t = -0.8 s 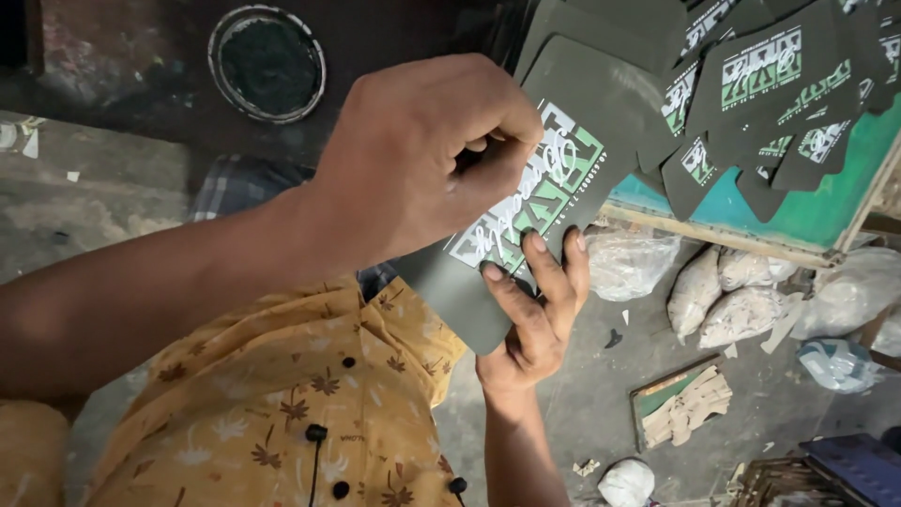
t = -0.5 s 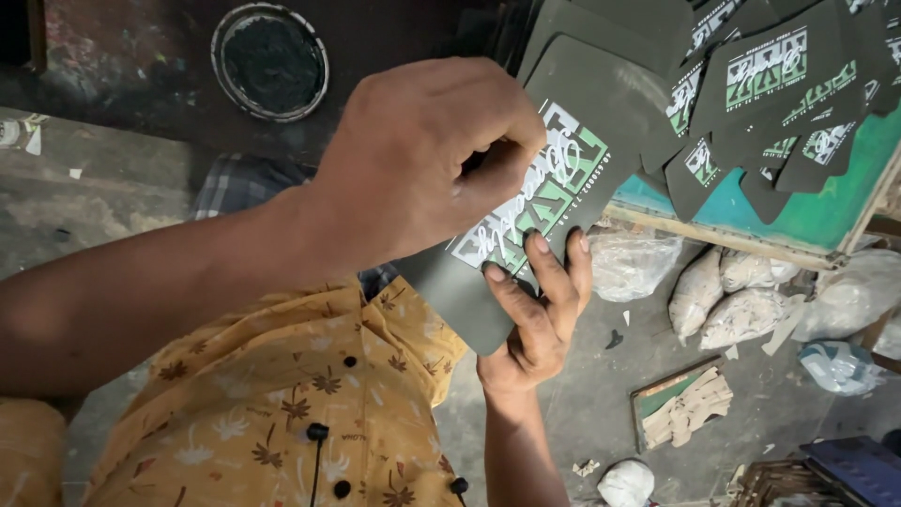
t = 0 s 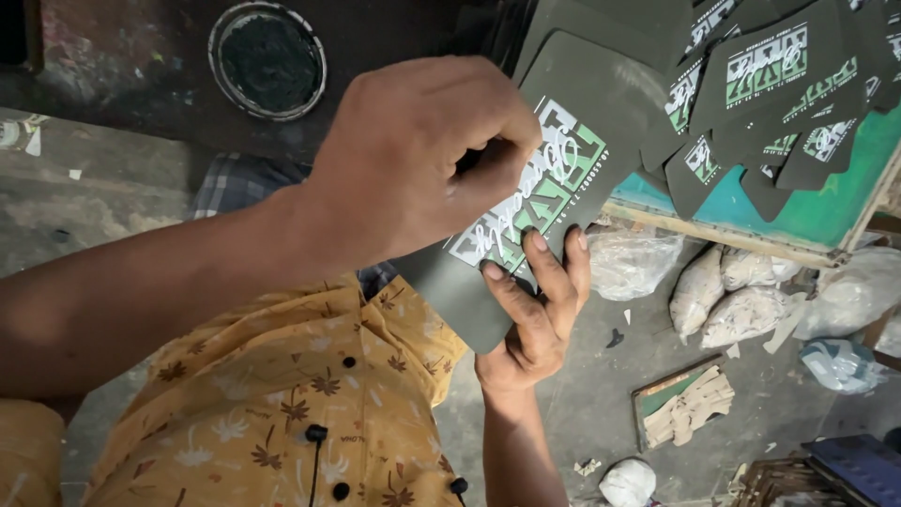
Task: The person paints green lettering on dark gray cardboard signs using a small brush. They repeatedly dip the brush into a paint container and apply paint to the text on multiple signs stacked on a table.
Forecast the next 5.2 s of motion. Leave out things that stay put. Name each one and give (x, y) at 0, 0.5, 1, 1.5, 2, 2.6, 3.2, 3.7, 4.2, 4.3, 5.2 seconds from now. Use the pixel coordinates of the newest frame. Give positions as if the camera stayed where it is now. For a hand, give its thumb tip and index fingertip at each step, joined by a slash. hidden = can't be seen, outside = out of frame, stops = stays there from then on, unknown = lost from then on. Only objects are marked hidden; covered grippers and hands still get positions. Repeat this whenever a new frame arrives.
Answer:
small thin paintbrush: hidden (559, 137) (535, 131) (492, 163) hidden hidden (307, 51) hidden hidden hidden (246, 112)
left hand: (520, 145)/(515, 141) (537, 146)/(534, 136) (518, 139)/(512, 127) (482, 167)/(473, 155) (479, 172)/(468, 162) (474, 175)/(461, 168) (286, 57)/(275, 51) (168, 84)/(158, 73) (138, 83)/(133, 73) (155, 106)/(144, 98) (225, 120)/(210, 111)
right hand: (474, 295)/(489, 270) (476, 295)/(488, 270) (483, 291)/(493, 268) (484, 283)/(489, 257) (481, 282)/(488, 260) (485, 279)/(487, 257) (489, 292)/(491, 262) (499, 291)/(493, 264) (522, 325)/(558, 301) (534, 333)/(567, 308) (584, 151)/(624, 147)

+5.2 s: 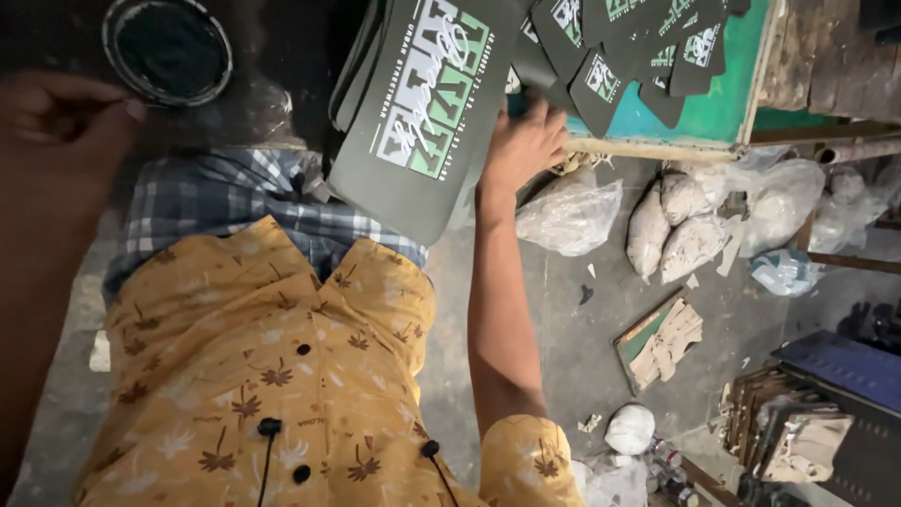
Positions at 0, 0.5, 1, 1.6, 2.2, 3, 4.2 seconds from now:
small thin paintbrush: (148, 106) (171, 106) (179, 119) (386, 314) (255, 310) (124, 83) hidden
white triangular card scrap: hidden hidden hidden (461, 297) (310, 285) (248, 134) (236, 129)
left hand: (126, 116)/(108, 109) (148, 121)/(135, 112) (160, 118)/(149, 114) (353, 303)/(338, 298) (242, 314)/(219, 327) (114, 95)/(103, 86) (148, 65)/(141, 57)
right hand: (500, 106)/(535, 96) (510, 108)/(525, 93) (509, 114)/(520, 108) (467, 335)/(475, 280) (356, 340)/(321, 269) (268, 177)/(278, 148) (314, 297)/(301, 279)

